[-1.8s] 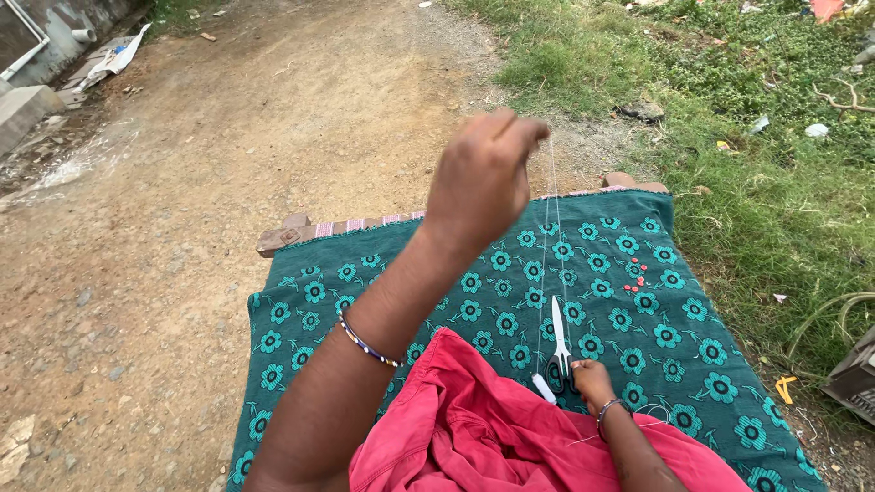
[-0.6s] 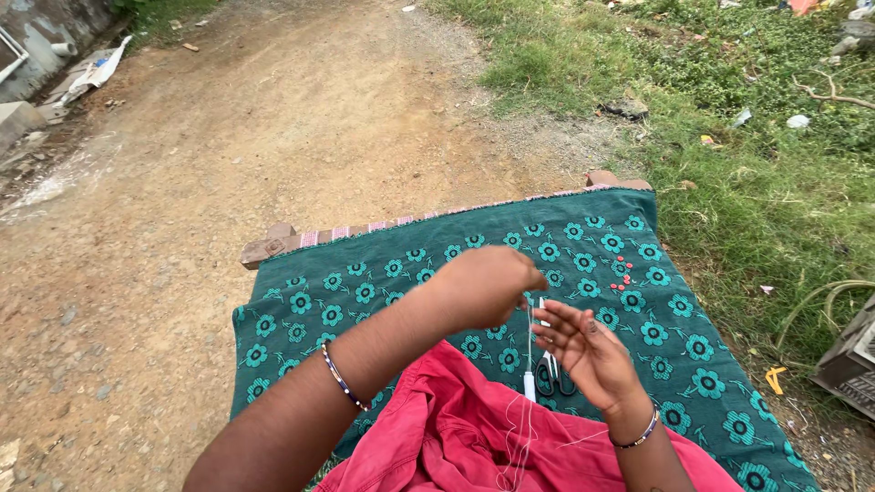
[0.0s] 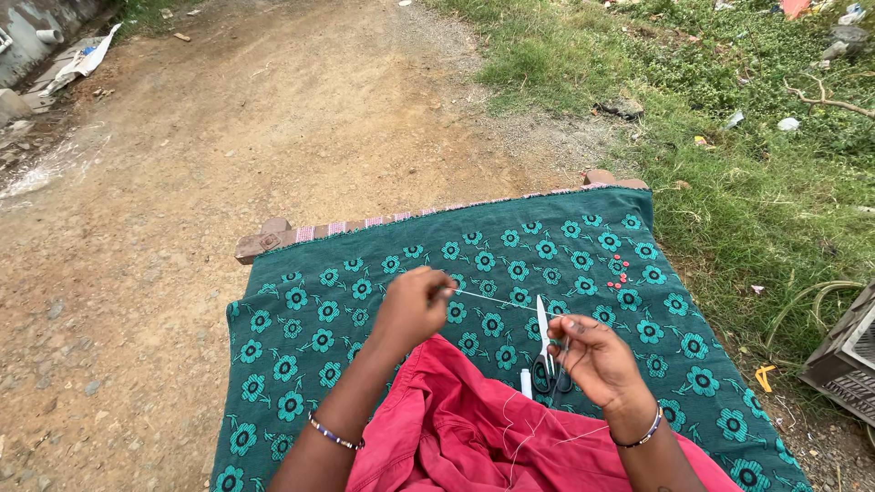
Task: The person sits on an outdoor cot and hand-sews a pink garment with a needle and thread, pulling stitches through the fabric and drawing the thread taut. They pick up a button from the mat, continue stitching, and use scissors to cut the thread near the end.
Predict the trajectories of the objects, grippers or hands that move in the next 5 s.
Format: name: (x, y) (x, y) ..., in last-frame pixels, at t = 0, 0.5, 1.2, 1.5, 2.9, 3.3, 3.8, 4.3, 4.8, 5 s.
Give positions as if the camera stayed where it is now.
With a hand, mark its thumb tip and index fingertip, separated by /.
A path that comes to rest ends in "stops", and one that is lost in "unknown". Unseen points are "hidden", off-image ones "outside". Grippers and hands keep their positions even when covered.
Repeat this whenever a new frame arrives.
black-handled scissors: (547, 347) (547, 347) (547, 347) (547, 347) (547, 347) (548, 348) (532, 376) (512, 409) (516, 384) (517, 384)
needle with white thread: (498, 301) (437, 317) (413, 357) (439, 411) (503, 370) (503, 364) (477, 348) (466, 352) (487, 350) (490, 353)
left hand: (444, 292)/(449, 289) (293, 310)/(293, 306) (196, 363)/(190, 362) (271, 314)/(273, 306) (514, 356)/(517, 361) (507, 348)/(510, 352) (483, 332)/(486, 335) (474, 327)/(477, 330) (494, 338)/(497, 344) (497, 341)/(498, 347)
right hand: (573, 322)/(561, 321) (600, 316)/(592, 314) (587, 326)/(577, 326) (572, 330)/(563, 330) (544, 333)/(550, 334) (532, 363)/(556, 360) (553, 370)/(509, 393) (563, 404)/(507, 449) (558, 381)/(504, 417) (560, 381)/(507, 419)

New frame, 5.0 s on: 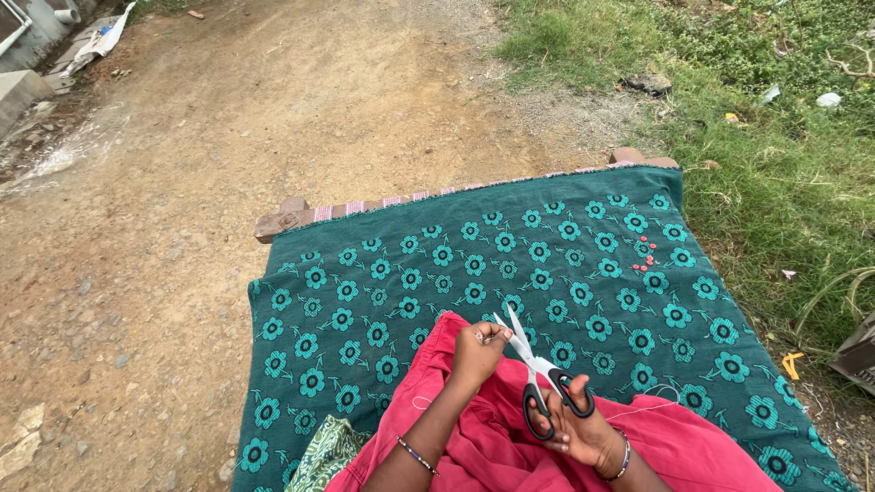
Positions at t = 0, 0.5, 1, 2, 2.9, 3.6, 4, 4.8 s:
black-handled scissors: (537, 366) (539, 368) (538, 366) (546, 361) (523, 366) (527, 356) (530, 353) (559, 328)
needle with white thread: (509, 335) (507, 332) (505, 331) (505, 329) (493, 322) (495, 316) (496, 316) (515, 328)
left hand: (516, 323)/(517, 329) (513, 322)/(515, 326) (509, 320)/(514, 323) (509, 318)/(514, 319) (492, 309)/(494, 312) (495, 312)/(495, 313) (495, 313)/(494, 314) (511, 315)/(516, 315)
right hand: (582, 364)/(526, 400) (583, 364)/(528, 396) (587, 363)/(530, 398) (591, 352)/(534, 387) (572, 364)/(520, 410) (577, 354)/(535, 398) (590, 350)/(539, 397) (601, 311)/(555, 348)

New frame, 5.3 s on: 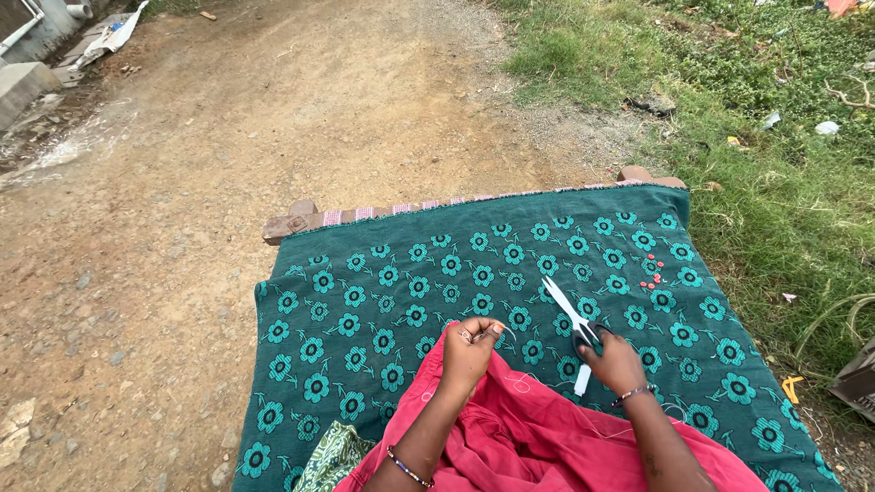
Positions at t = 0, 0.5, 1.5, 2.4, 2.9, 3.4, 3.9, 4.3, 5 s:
needle with white thread: (509, 332) (527, 367) (531, 370) (530, 375) (525, 373) (529, 368) (559, 338) (602, 309) (495, 390)
left hand: (506, 320)/(509, 320) (528, 353)/(528, 354) (524, 370)/(522, 370) (521, 366)/(525, 363) (522, 364)/(523, 362) (515, 355)/(517, 355) (427, 286)/(433, 271) (408, 286)/(416, 276) (422, 342)/(426, 336)
right hand: (567, 335)/(589, 316) (530, 361)/(516, 349) (531, 365)/(526, 354) (523, 375)/(539, 383) (516, 363)/(504, 356) (529, 355)/(524, 356) (748, 317)/(758, 322) (865, 300)/(871, 308) (638, 279)/(640, 269)

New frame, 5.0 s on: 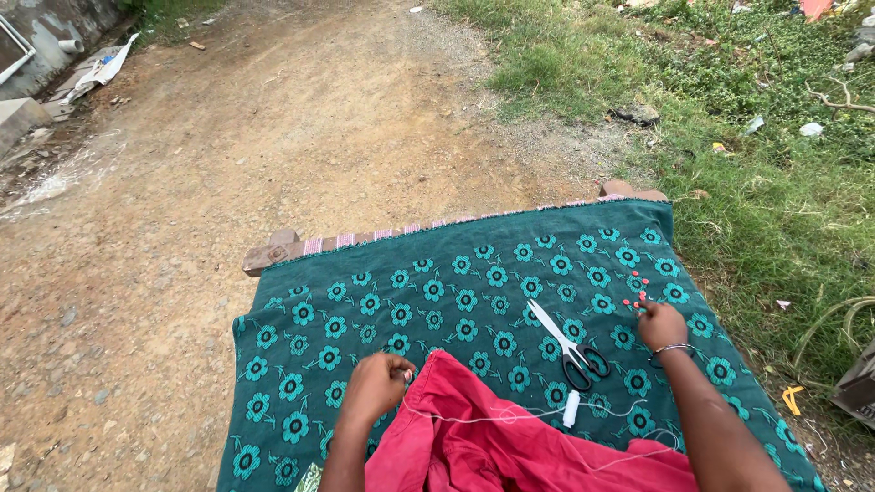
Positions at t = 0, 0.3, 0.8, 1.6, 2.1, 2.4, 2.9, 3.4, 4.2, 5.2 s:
pink garment: (492, 444) (492, 444) (492, 444) (492, 444) (492, 444) (492, 444) (492, 444) (492, 444) (492, 444) outside
needle with white thread: (485, 418) (478, 424) (483, 420) (535, 412) (535, 412) (526, 412) (519, 406) (515, 418) (497, 420) (534, 422)
small red button: (641, 310) (608, 309) (554, 308) hidden hidden hidden (525, 403) (524, 401) (523, 397) (529, 359)
left hand: (408, 370)/(412, 364) (407, 378)/(414, 371) (449, 360)/(440, 333) (525, 424)/(521, 404) (533, 419)/(531, 406) (533, 408)/(528, 408) (525, 402)/(521, 401) (501, 388)/(515, 381) (494, 351)/(494, 330) (478, 375)/(470, 362)
right hand: (626, 295)/(629, 284) (615, 299)/(615, 293) (543, 281)/(540, 289) (508, 402)/(505, 405) (508, 402)/(513, 410) (513, 388)/(503, 390) (513, 378)/(505, 388) (524, 394)/(512, 370) (509, 384)/(502, 381) (520, 355)/(516, 356)

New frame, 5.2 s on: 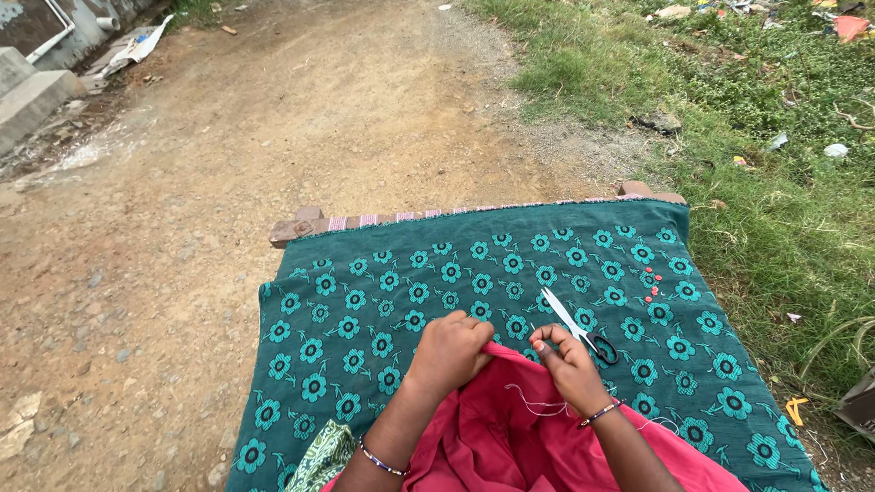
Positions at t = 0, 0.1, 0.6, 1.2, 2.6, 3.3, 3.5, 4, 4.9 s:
pink garment: (520, 435) (507, 435) (493, 437) (502, 468) (487, 454) (484, 455) (484, 453) (484, 450) (490, 460)
needle with white thread: (539, 403) (537, 405) (542, 418) (549, 416) (553, 433) (557, 444) (557, 445) (558, 443) (567, 451)
small red button: (539, 344) (535, 343) (538, 351) (546, 354) (557, 401) (545, 417) (546, 415) (549, 415) (551, 430)
left hand: (489, 354)/(483, 341) (494, 352)/(483, 339) (492, 393)/(511, 374) (538, 409)/(535, 395) (539, 416)/(547, 404) (539, 417)/(552, 406) (541, 413)/(552, 404) (544, 418)/(554, 405) (541, 434)/(556, 426)
right hand: (530, 339)/(525, 341) (527, 338)/(522, 339) (532, 350)/(526, 350) (545, 352)/(542, 349) (561, 403)/(548, 376) (557, 426)/(547, 416) (557, 424)/(546, 414) (560, 425)/(547, 415) (573, 428)/(564, 424)

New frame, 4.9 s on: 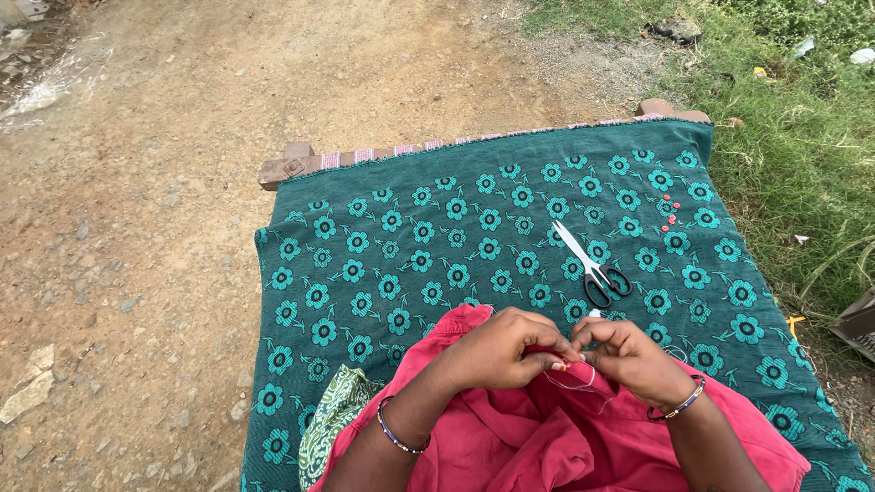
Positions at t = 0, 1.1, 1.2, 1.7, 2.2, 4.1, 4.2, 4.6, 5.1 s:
pink garment: (540, 426) (542, 425) (542, 425) (543, 422) (540, 414) (552, 380) (555, 382) (544, 399) (528, 405)
needle with white thread: (577, 380) (577, 380) (578, 381) (580, 373) (570, 364) hidden hidden (543, 382) (540, 371)
small red button: (566, 364) (567, 358) (569, 359) (565, 354) hidden (496, 282) (502, 284) (535, 318) (539, 327)
left hand: (556, 368)/(572, 360) (559, 356)/(576, 351) (560, 357)/(575, 352) (558, 354)/(569, 348) (560, 356)/(571, 349) (491, 281)/(497, 274) (499, 285)/(504, 277) (530, 317)/(539, 310) (530, 326)/(545, 317)
right hand: (583, 358)/(575, 355) (575, 360)/(570, 354) (574, 361)/(569, 353) (578, 344)/(575, 333) (582, 357)/(576, 352) unknown

